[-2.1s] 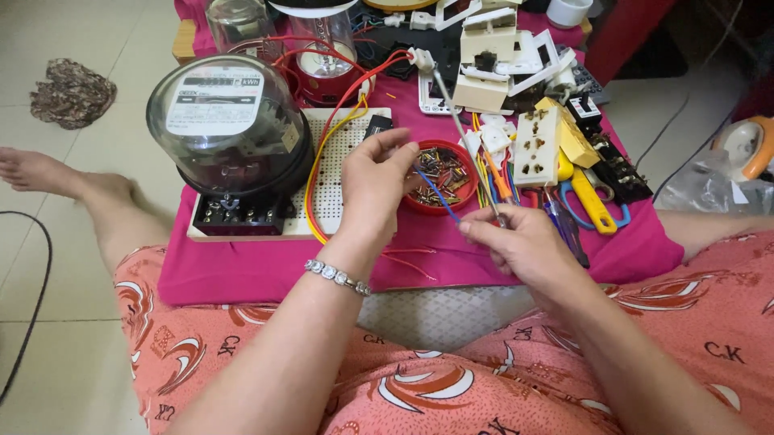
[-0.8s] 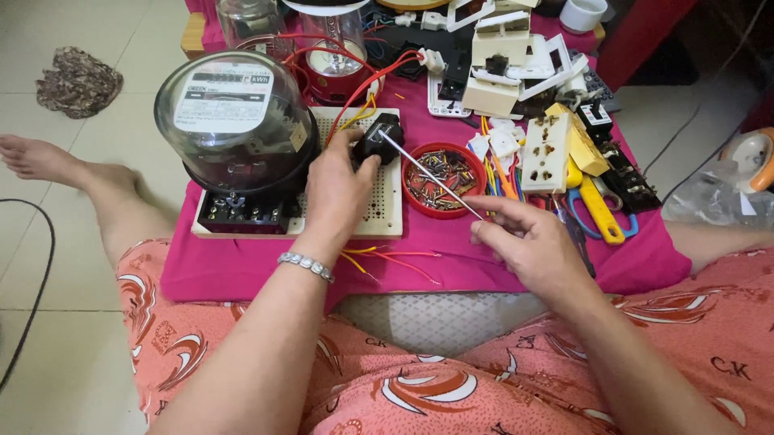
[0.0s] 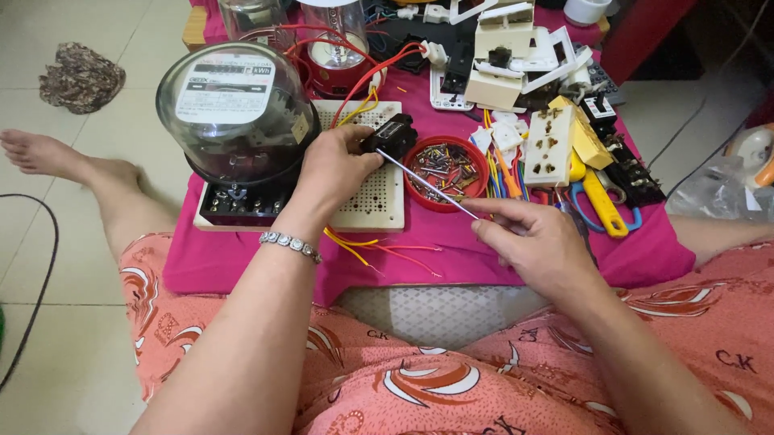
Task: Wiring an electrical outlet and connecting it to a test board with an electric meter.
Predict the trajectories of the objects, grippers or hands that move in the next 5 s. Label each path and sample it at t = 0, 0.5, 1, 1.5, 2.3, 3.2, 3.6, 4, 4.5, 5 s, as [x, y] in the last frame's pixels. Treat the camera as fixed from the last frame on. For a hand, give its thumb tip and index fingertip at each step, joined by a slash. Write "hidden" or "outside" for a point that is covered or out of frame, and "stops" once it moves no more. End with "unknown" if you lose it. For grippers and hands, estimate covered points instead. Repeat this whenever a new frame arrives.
red-handled screwdriver: [460, 207] [456, 218] [454, 220] [451, 220] [454, 223] stops
right hand: [482, 233]/[475, 208] [478, 221]/[464, 211] [469, 234]/[461, 222] [467, 233]/[459, 228] [462, 239]/[462, 226] [463, 236]/[463, 222] [469, 221]/[455, 222] [473, 222]/[457, 224] [458, 244]/[455, 227] [466, 227]/[451, 213]

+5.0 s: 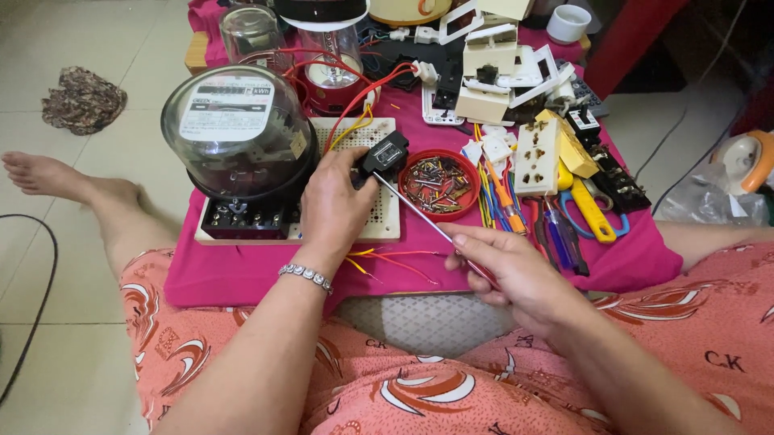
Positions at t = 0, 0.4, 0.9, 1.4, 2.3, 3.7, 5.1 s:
red-handled screwdriver: [446, 237] [448, 233] [452, 230] [452, 232] [453, 241] [456, 247] [464, 237]
left hand: [371, 182]/[367, 151] [370, 179]/[364, 150] [362, 160]/[362, 149] [359, 160]/[363, 150] [368, 167]/[367, 149] [376, 181]/[368, 155] [377, 183]/[369, 153]
right hand: [460, 237]/[445, 223] [465, 238]/[451, 225] [475, 244]/[460, 230] [470, 239]/[455, 229] [470, 238]/[447, 237] [457, 263]/[443, 230] [472, 254]/[458, 234]

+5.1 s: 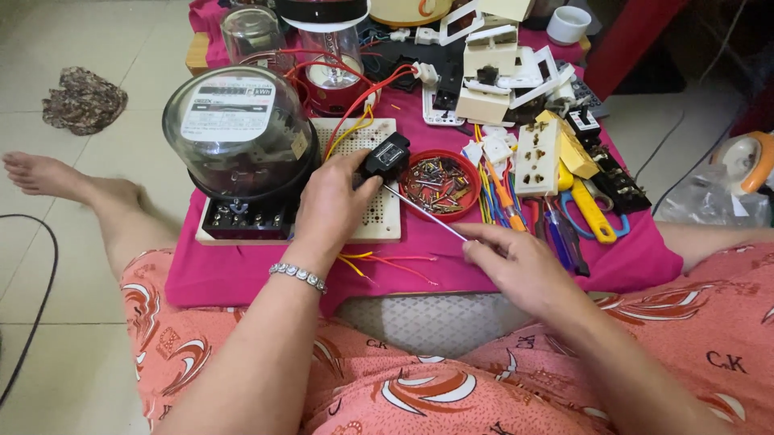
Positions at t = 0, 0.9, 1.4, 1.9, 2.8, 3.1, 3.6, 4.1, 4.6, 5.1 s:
right hand: [470, 254]/[456, 234] [468, 258]/[477, 232] [469, 254]/[475, 237] [470, 243]/[463, 237] [467, 241]/[460, 233] [460, 245]/[457, 237] [466, 242]/[457, 235] stops

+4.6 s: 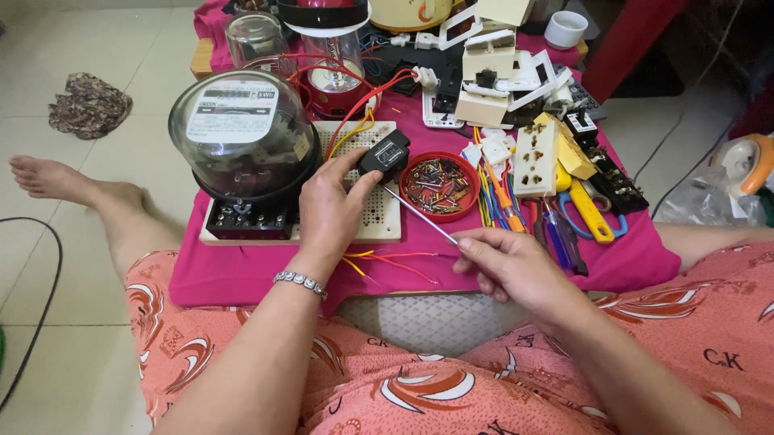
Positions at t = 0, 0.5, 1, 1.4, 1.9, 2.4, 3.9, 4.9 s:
red-handled screwdriver: [457, 242] [458, 242] [455, 238] [454, 233] [453, 229] [453, 229] [461, 213] [483, 198]
black box-shaped electrical component: [385, 155] [384, 154] [374, 151] [375, 150] [375, 152] [374, 153] [376, 163] [398, 116]
left hand: [380, 176]/[367, 149] [379, 177]/[366, 150] [372, 167]/[358, 149] [366, 164]/[356, 151] [366, 164]/[356, 153] [365, 163]/[354, 153] [368, 166]/[361, 156] [385, 124]/[378, 121]
right hand: [467, 241]/[454, 240] [465, 241]/[453, 241] [465, 245]/[454, 242] [469, 244]/[458, 244] [471, 239]/[458, 239] [471, 241]/[460, 240] [474, 228]/[464, 237] [488, 213]/[483, 224]

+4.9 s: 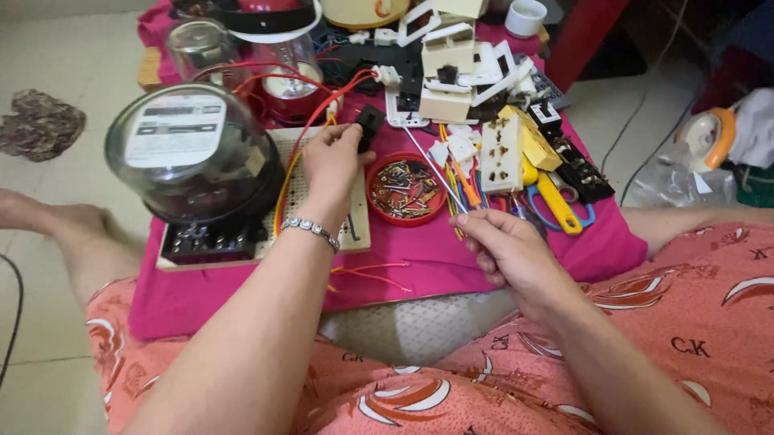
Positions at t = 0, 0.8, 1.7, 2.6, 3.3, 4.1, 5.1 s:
red-handled screwdriver: [457, 202] [483, 182] [494, 202] [520, 172] [488, 179] [478, 193] [489, 192]
black box-shaped electrical component: [368, 124] [370, 106] stops
white two-pin plug with red wires: [386, 75] [386, 75] [386, 75] [430, 151] [428, 205] [434, 221] [455, 202]
short blue wire: [352, 226] [400, 209] [466, 218] hidden hidden hidden hidden
left hand: [358, 131]/[352, 128] [355, 117]/[386, 116] [352, 142]/[320, 109] [341, 133]/[349, 141] [353, 161]/[363, 169] [354, 160]/[352, 155] [409, 198]/[434, 157]
right hand: [462, 217]/[459, 227] [465, 214]/[460, 209] [491, 212]/[487, 207] [509, 189]/[500, 169] [475, 203]/[471, 178] [472, 209]/[457, 192] [481, 206]/[467, 192]

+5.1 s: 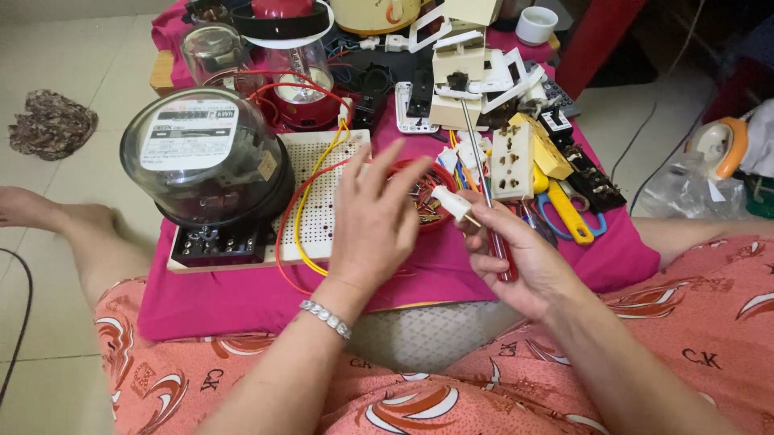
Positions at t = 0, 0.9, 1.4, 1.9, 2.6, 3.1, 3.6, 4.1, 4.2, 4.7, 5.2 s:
red-handled screwdriver: [486, 193] [475, 197] [462, 200] [453, 219] [445, 221] [449, 221] [441, 224] [437, 225] [437, 226] [440, 233] [439, 233]
white two-pin plug with red wires: [452, 203] [396, 151] [372, 140] [380, 149] [364, 146] [363, 145] [366, 143] [365, 143] [366, 144] [375, 152] [376, 152]
left hand: [406, 200]/[430, 158] [390, 169]/[384, 157] [372, 159]/[367, 155] [375, 166]/[369, 156] [365, 163]/[361, 152] [365, 161]/[363, 152] [365, 161]/[362, 144] [364, 162]/[362, 144] [363, 162]/[362, 143] [370, 170]/[372, 150] [369, 172]/[368, 153]
right hand: [479, 207]/[465, 193] [489, 191]/[453, 202] [472, 209]/[448, 214] [451, 244]/[442, 228] [453, 235]/[446, 222] [454, 239]/[448, 219] [453, 236]/[444, 221] [455, 235]/[433, 224] [458, 235]/[433, 224] [456, 242]/[434, 227] [456, 247]/[428, 226]

